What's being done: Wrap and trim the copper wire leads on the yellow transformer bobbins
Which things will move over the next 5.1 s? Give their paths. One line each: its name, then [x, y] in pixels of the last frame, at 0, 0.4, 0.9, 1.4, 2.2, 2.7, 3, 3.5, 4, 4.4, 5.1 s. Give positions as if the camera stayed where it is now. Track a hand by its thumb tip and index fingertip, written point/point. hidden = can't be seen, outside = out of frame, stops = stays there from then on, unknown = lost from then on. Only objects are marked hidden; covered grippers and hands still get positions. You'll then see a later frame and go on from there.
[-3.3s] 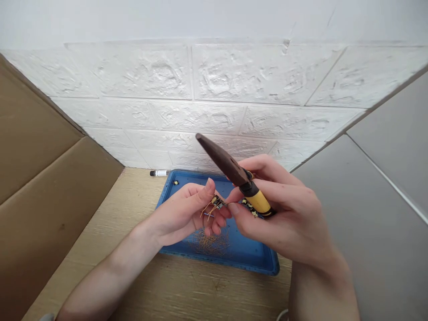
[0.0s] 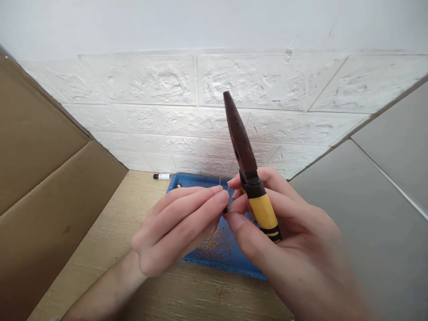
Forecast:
long-nose pliers with yellow and black handles: [251, 180] [247, 174] [248, 174] [260, 173] [257, 186] [254, 186] [251, 183] [249, 190] [249, 190] [264, 194] [266, 193]
yellow transformer bobbin with copper leads: [224, 207] [220, 202] [215, 194] [217, 196] [226, 217] [226, 215] [224, 213] [229, 224] [224, 218] [220, 215] [223, 220]
left hand: [212, 207]/[223, 203] [211, 194]/[222, 194] [210, 192]/[232, 188] [217, 196]/[239, 196] [236, 215]/[231, 221] [231, 214]/[232, 219] [236, 221]/[227, 217] [236, 234]/[240, 227] [237, 232]/[238, 220] [231, 213]/[233, 213] [232, 217]/[242, 216]
right hand: [221, 205]/[222, 213] [226, 202]/[227, 224] [232, 195]/[231, 215] [231, 198]/[227, 204] [234, 208]/[237, 223] [233, 213]/[241, 229] [232, 211]/[237, 226] [234, 215]/[244, 237] [238, 208]/[239, 229] [237, 210]/[232, 224] [216, 211]/[218, 199]

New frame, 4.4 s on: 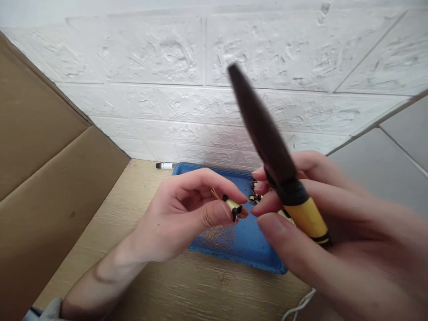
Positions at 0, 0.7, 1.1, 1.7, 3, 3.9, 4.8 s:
long-nose pliers with yellow and black handles: [286, 184] [290, 183] [286, 182] [282, 179] [270, 174] [262, 176] [265, 173]
yellow transformer bobbin with copper leads: [232, 207] [235, 213] [235, 213] [236, 214] [225, 187] [236, 206] [235, 215]
left hand: [246, 205]/[247, 205] [245, 210]/[258, 209] [249, 210]/[258, 210] [256, 206]/[258, 217] [238, 179]/[235, 180] [253, 224]/[245, 197] [254, 221]/[237, 206]
right hand: [250, 201]/[246, 217] [226, 202]/[229, 188] [211, 209]/[228, 195] [201, 208]/[224, 192] [232, 194]/[239, 202] [256, 195]/[250, 214] [249, 196]/[247, 220]

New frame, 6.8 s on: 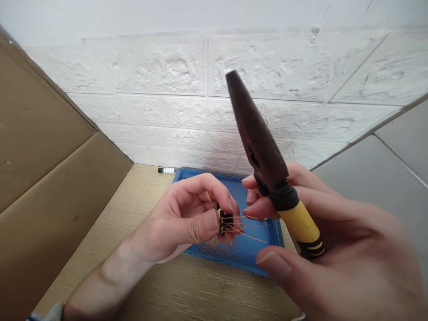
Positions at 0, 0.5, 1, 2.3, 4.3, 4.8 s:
long-nose pliers with yellow and black handles: [278, 188] [298, 182] hidden [274, 197] [336, 182] [306, 195]
yellow transformer bobbin with copper leads: [223, 220] [202, 199] [172, 193] [178, 191] [118, 241] [200, 212]
left hand: [240, 217]/[230, 216] [216, 195]/[213, 196] [182, 183]/[181, 187] [175, 197]/[182, 182] [145, 264]/[141, 251] [205, 205]/[223, 208]
right hand: [240, 213]/[256, 204] [264, 212]/[279, 215] unknown

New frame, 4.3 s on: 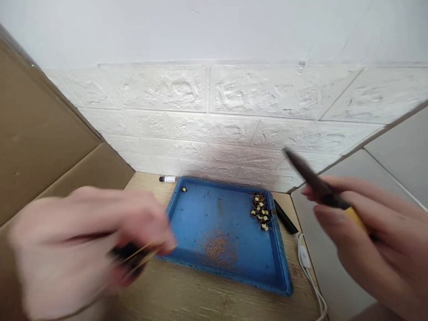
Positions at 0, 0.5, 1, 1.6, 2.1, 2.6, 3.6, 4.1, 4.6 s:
long-nose pliers with yellow and black handles: [329, 197] [302, 210] [308, 199] [287, 229] [293, 219] [280, 210] [275, 225] [276, 210] [267, 208]
yellow transformer bobbin with copper leads: [128, 254] [206, 226] [215, 228] [225, 241] [224, 240] [224, 235] [222, 237] [229, 226] [231, 228]
left hand: [152, 277]/[150, 264] [209, 218]/[227, 224] [228, 227]/[239, 230] [235, 238]/[253, 253] [231, 235]/[251, 248] [234, 231]/[243, 248] [240, 243]/[245, 242] [252, 243]/[252, 222] [246, 238]/[253, 226]
right hand: [263, 214]/[276, 222] [287, 220]/[310, 246] [269, 203]/[272, 218] [231, 218]/[239, 214] [245, 235]/[249, 241] [238, 234]/[236, 236] [246, 243]/[244, 260] [232, 226]/[237, 227] [242, 227]/[240, 241]

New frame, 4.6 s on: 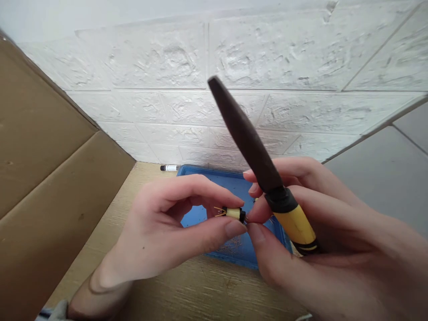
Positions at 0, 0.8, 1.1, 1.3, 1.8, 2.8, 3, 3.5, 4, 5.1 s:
long-nose pliers with yellow and black handles: [276, 192] [272, 179] [274, 176] [270, 176] [262, 180] [315, 190] [302, 180] [281, 189] [276, 192] [267, 190]
yellow transformer bobbin with copper leads: [233, 214] [233, 201] [232, 198] [230, 191] [230, 192] [232, 215] [232, 216] [233, 222] [232, 223] [228, 221]
left hand: [250, 225]/[261, 212] [238, 207]/[248, 199] [237, 208]/[246, 195] [234, 198]/[246, 188] [241, 198]/[252, 202] [235, 210]/[274, 208] [221, 198]/[264, 211] [227, 203]/[258, 228] [220, 209]/[259, 238] [215, 207]/[254, 231]
right hand: [246, 214]/[244, 229] [238, 188]/[235, 184] [245, 190]/[241, 193] [249, 194]/[245, 200] [228, 189]/[225, 177] [253, 216]/[249, 206] [272, 199]/[264, 199] [246, 214]/[234, 205] [240, 216]/[229, 212] [244, 219]/[230, 220]

